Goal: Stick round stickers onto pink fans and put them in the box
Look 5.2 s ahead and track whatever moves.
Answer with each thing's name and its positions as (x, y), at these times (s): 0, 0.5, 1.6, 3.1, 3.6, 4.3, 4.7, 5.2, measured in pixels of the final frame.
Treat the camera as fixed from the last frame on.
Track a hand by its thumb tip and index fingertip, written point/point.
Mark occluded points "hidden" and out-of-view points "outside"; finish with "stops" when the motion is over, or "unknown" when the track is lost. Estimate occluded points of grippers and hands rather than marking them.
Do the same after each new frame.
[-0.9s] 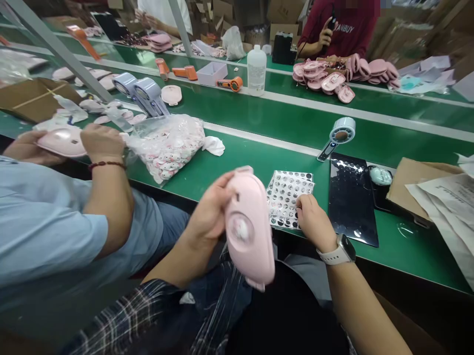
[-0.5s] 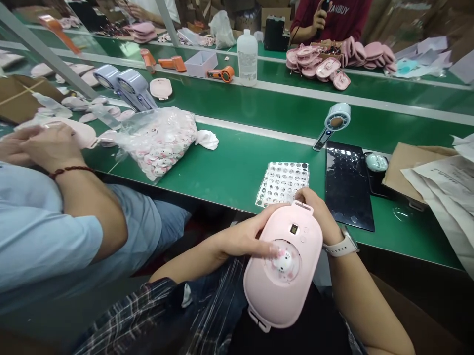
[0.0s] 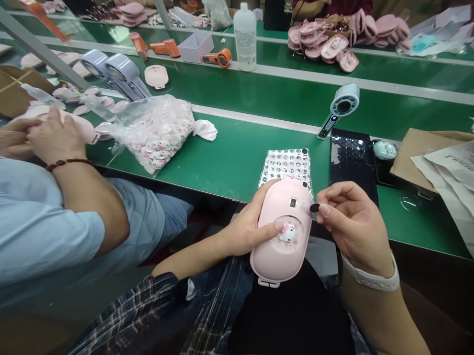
pink oval fan with cat ornament: (282, 231) (289, 234) (288, 237) (287, 219) (289, 233) (291, 245) (290, 240) (294, 226)
round black sticker: (314, 208) (310, 212) (307, 217) (292, 191) (296, 200) (300, 196) (302, 198) (304, 205)
left hand: (288, 225)/(280, 180) (301, 238)/(292, 182) (302, 245)/(294, 187) (282, 211)/(277, 173) (288, 217)/(286, 183) (283, 209)/(294, 194) (285, 218)/(293, 189) (286, 229)/(289, 181)
right hand: (319, 203)/(330, 197) (313, 209)/(328, 206) (310, 213)/(320, 217) (310, 210)/(307, 198) (308, 218)/(299, 200) (313, 209)/(293, 201) (314, 213)/(299, 197) (315, 224)/(302, 204)

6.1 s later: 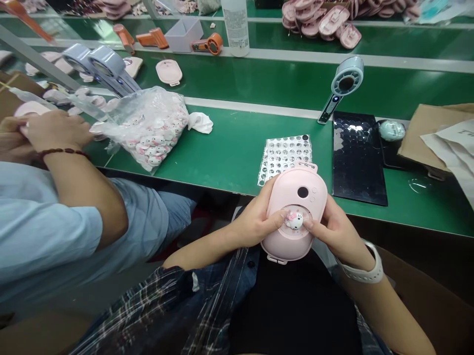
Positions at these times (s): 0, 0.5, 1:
pink oval fan with cat ornament: (294, 214) (300, 216) outside
round black sticker: (303, 192) (310, 194) outside
left hand: (292, 213)/(288, 174) (300, 230)/(296, 174) (310, 229)/(307, 223)
right hand: (299, 217)/(301, 189) (313, 215)/(308, 191) outside

